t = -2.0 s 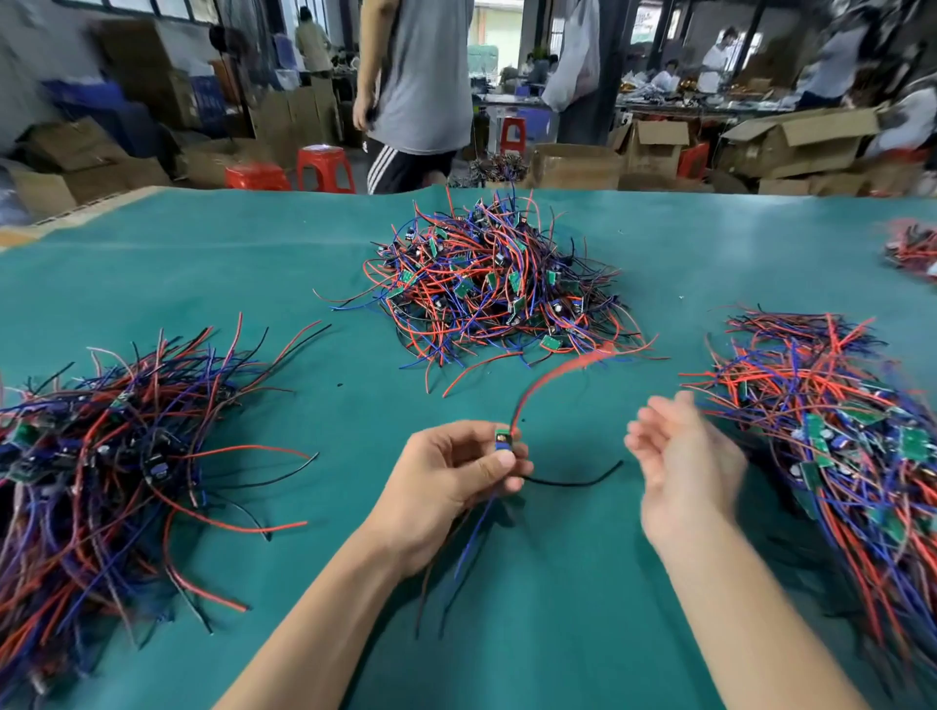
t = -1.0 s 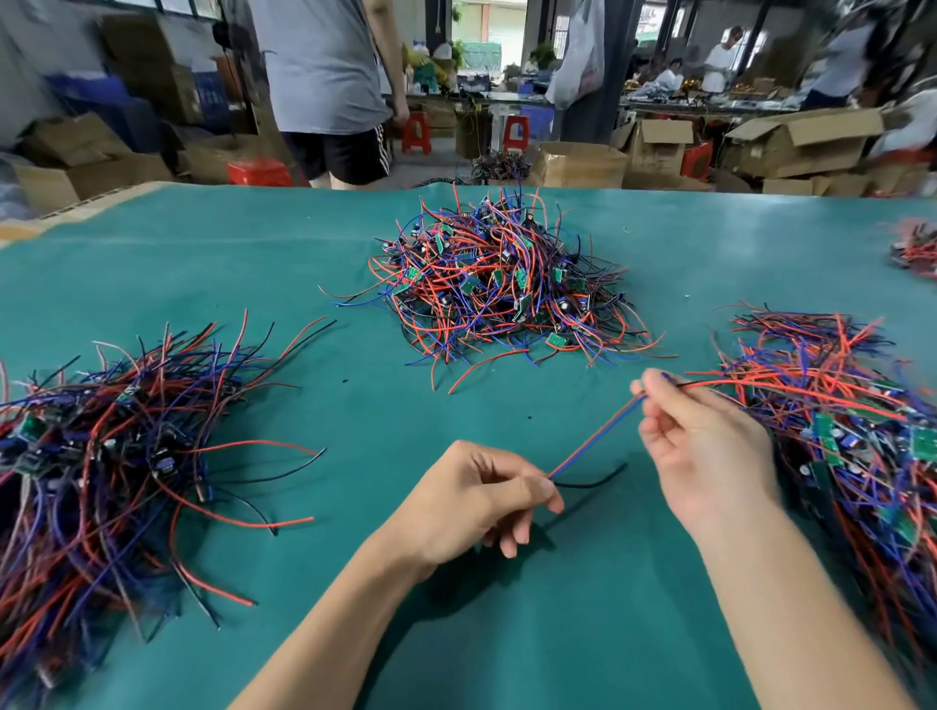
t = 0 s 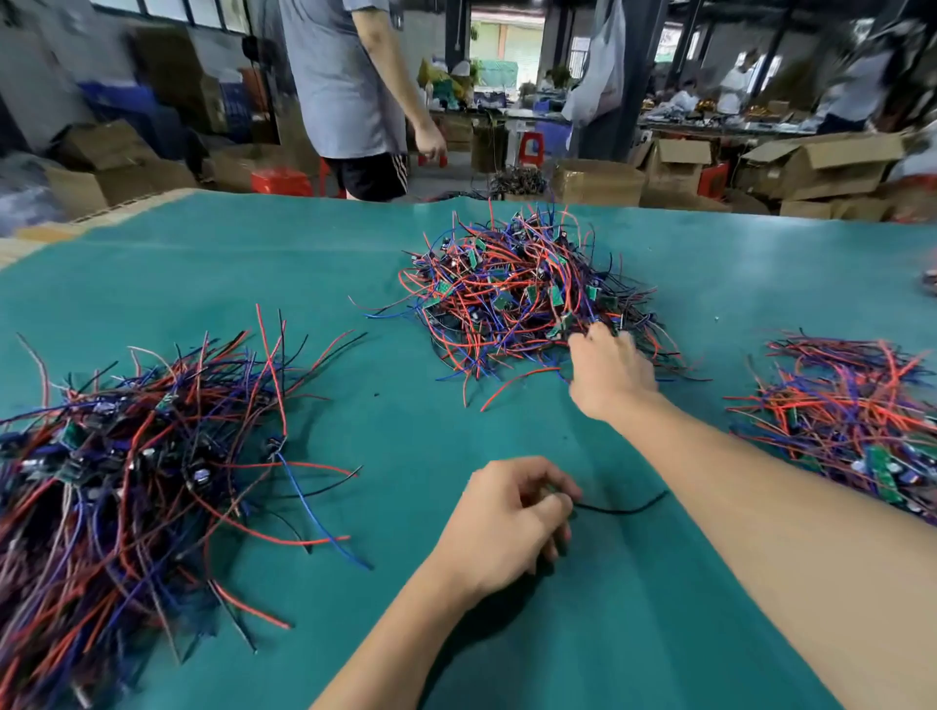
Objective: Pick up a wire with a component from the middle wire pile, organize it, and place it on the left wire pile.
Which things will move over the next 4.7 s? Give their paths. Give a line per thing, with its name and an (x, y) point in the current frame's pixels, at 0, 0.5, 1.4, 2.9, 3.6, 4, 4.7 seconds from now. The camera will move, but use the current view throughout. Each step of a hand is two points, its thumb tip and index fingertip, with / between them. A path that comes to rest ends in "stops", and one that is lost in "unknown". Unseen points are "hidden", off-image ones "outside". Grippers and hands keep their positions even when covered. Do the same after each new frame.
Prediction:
small circuit board with red, black and blue wires: hidden (598, 363) (561, 457) (585, 451) (550, 458) (564, 482) (605, 458)
left hand: (553, 506)/(576, 505) (546, 499)/(568, 498) (552, 466)/(556, 464) (562, 486)/(580, 448) (569, 487)/(571, 451) (593, 501)/(568, 479) (592, 483)/(584, 480)
right hand: (585, 375)/(581, 354) (599, 384)/(587, 389) (561, 484)/(563, 453) (595, 446)/(602, 448) (590, 449)/(592, 437) (557, 465)/(557, 464) (621, 433)/(603, 425)

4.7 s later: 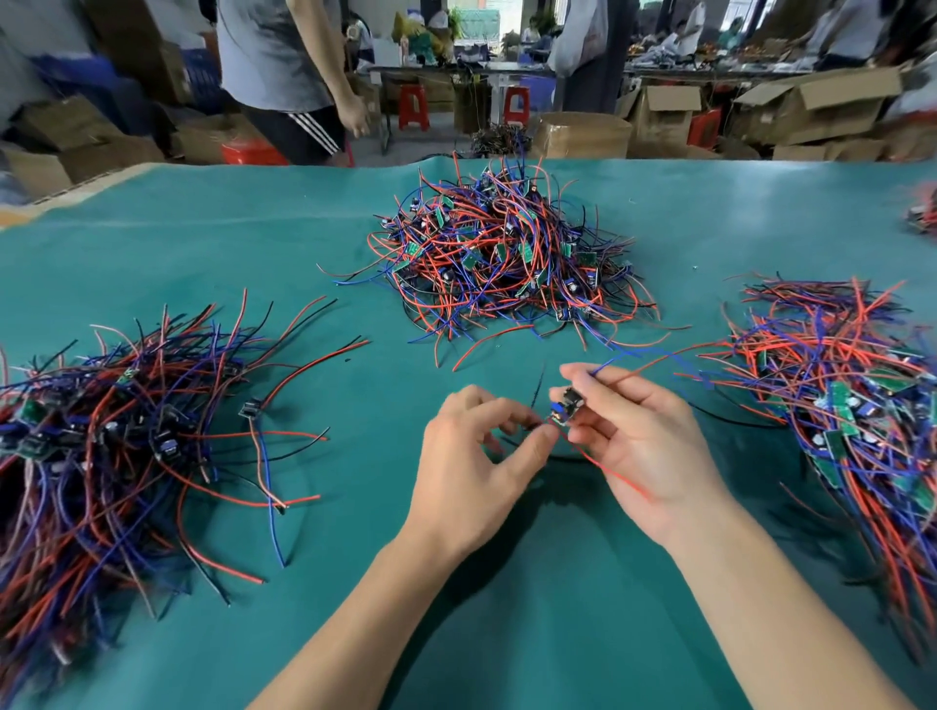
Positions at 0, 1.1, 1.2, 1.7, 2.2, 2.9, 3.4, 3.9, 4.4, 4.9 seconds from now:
small circuit board with red, black and blue wires: (565, 405) (560, 396) (570, 390) (688, 344) (563, 403) (558, 448) (516, 426) (500, 349) (339, 408) (177, 467)
left hand: (554, 431)/(547, 429) (541, 419)/(559, 435) (545, 422)/(561, 442) (551, 444)/(566, 473) (502, 378)/(541, 378) (549, 442)/(571, 481) (517, 423)/(537, 450) (478, 369)/(533, 390) (506, 414)/(529, 411) (508, 419)/(527, 416)
right hand: (579, 379)/(563, 373) (563, 401)/(553, 391) (579, 389)/(570, 382) (701, 337)/(709, 336) (563, 390)/(541, 381) (576, 414)/(582, 417) (763, 357)/(777, 357) (475, 354)/(476, 360) (335, 321)/(368, 335) (562, 292)/(565, 284)

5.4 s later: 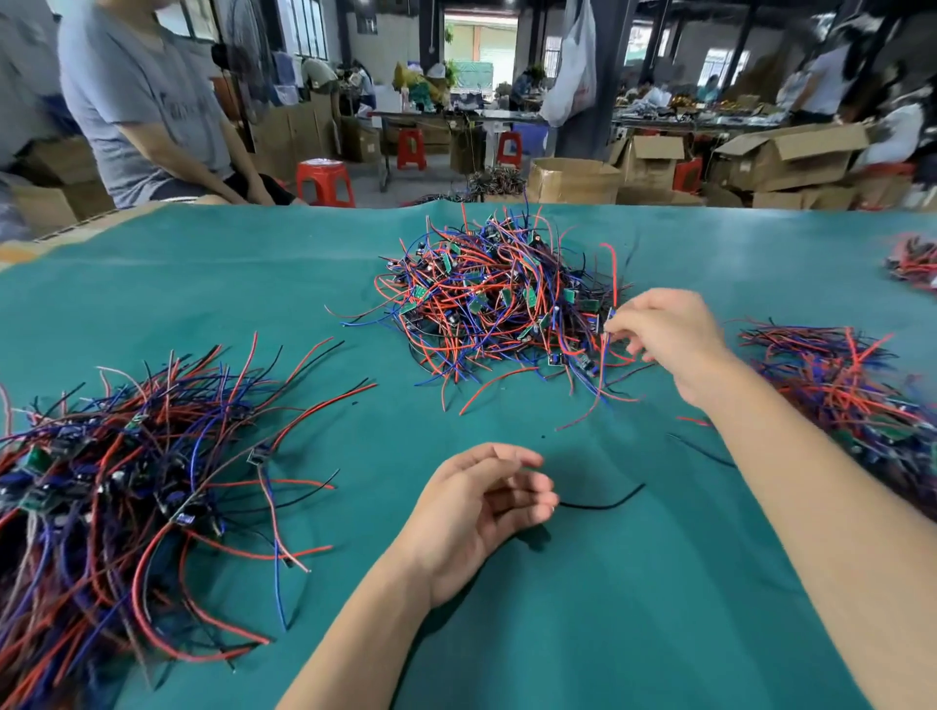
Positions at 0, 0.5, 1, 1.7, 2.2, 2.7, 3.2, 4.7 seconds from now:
small circuit board with red, black and blue wires: (609, 322) (550, 448) (545, 473) (558, 474) (570, 479) (555, 460) (559, 459) (218, 479)
left hand: (519, 468)/(540, 465) (549, 456)/(571, 469) (561, 495)/(557, 487) (563, 480)/(570, 500) (577, 491)/(579, 509) (554, 487)/(566, 495) (551, 506)/(561, 512) (558, 539)/(584, 552)
right hand: (607, 326)/(615, 325) (544, 468)/(555, 447) (552, 463)/(546, 464) (575, 445)/(583, 452) (705, 404)/(696, 421) (547, 475)/(543, 466) (546, 487)/(546, 467) (305, 351)/(351, 381)

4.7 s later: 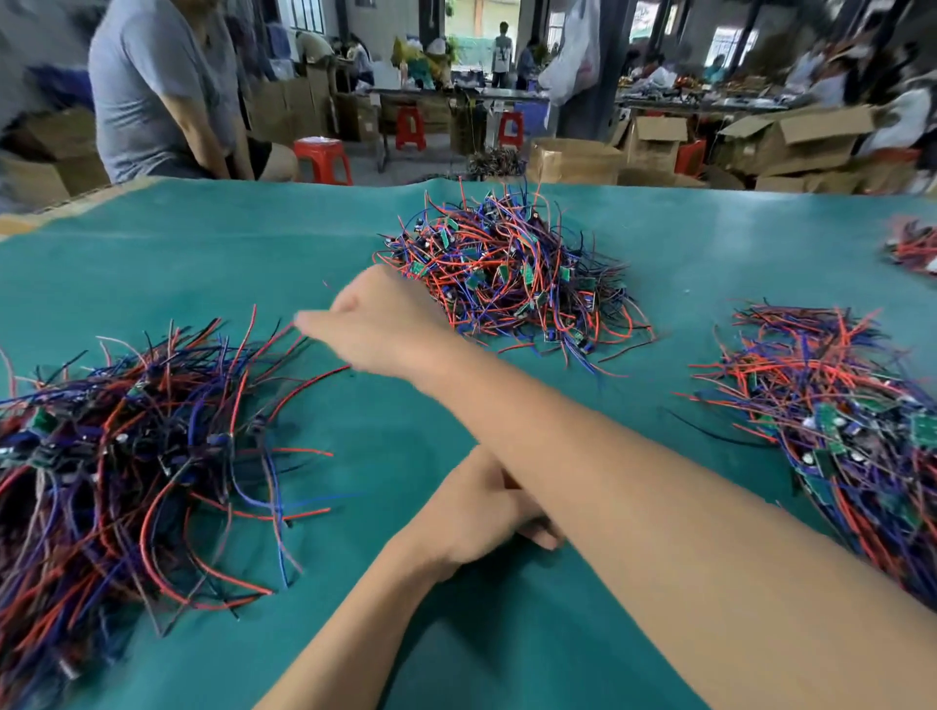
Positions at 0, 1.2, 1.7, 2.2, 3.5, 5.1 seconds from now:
small circuit board with red, black and blue wires: hidden (524, 442) (522, 430) (539, 441) (535, 448) (537, 489)
left hand: (548, 502)/(573, 514) (505, 414)/(539, 431) (516, 427)/(525, 423) (538, 439)/(554, 444) (562, 467)/(542, 474) (486, 415)/(486, 434)
right hand: (304, 319)/(349, 349) (538, 450)/(521, 436) (544, 430)/(554, 429) (542, 438)/(538, 433) (544, 434)/(544, 466) (540, 502)/(553, 522)

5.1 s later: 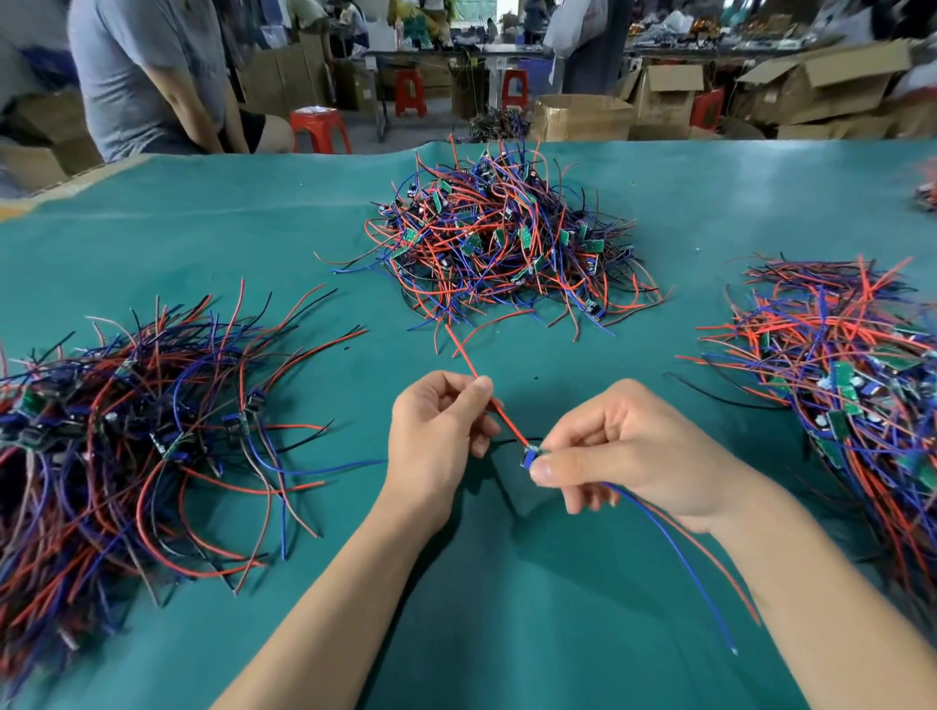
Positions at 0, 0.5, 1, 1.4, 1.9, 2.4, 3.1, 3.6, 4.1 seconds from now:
small circuit board with red, black and blue wires: (533, 457) (547, 400) hidden hidden hidden hidden hidden hidden hidden
small circuit board with red, black and blue wires: hidden hidden hidden (601, 308) (552, 351) (520, 386) (525, 405) (542, 419) (550, 413)
left hand: (481, 384)/(481, 402) (460, 372)/(457, 392) (477, 393)/(477, 376) (481, 399)/(477, 379) (501, 367)/(527, 386) (527, 402)/(536, 380) (525, 386)/(548, 432) (547, 405)/(546, 454) (544, 403)/(565, 442)
right hand: (534, 470)/(548, 490) (572, 430)/(534, 411) (352, 293)/(375, 306) (601, 318)/(594, 295) (533, 352)/(553, 343) (516, 368)/(541, 374) (522, 380)/(522, 390) (587, 348)/(591, 346) (669, 321)/(657, 331)

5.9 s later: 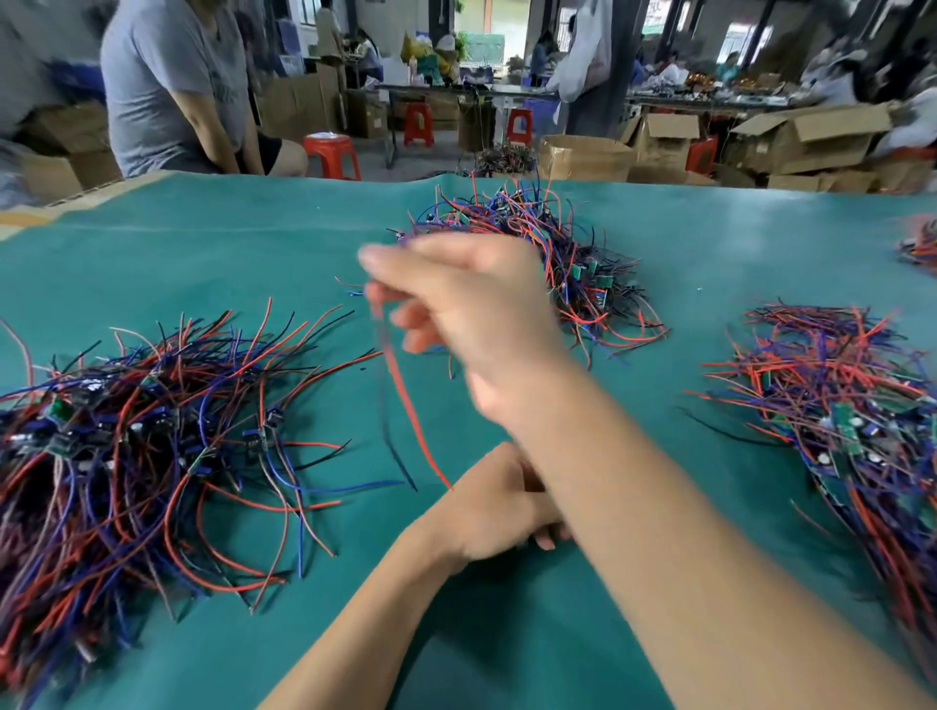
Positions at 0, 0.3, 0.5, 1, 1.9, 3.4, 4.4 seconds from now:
small circuit board with red, black and blue wires: (375, 278) (196, 417) (196, 417) (196, 417) (196, 417) hidden hidden
small circuit board with red, black and blue wires: hidden hidden hidden (600, 318) (622, 362) (550, 432) (574, 468)
left hand: (574, 515)/(594, 522) (586, 518)/(599, 515) (580, 506)/(588, 503) (572, 495)/(578, 498) (559, 449)/(573, 451) (549, 434)/(558, 441) (576, 468)/(587, 493)
right hand: (369, 262)/(375, 283) (354, 265)/(379, 289) (574, 255)/(567, 259) (599, 319)/(591, 309) (637, 344)/(655, 336) (550, 425)/(538, 435) (693, 380)/(679, 389)

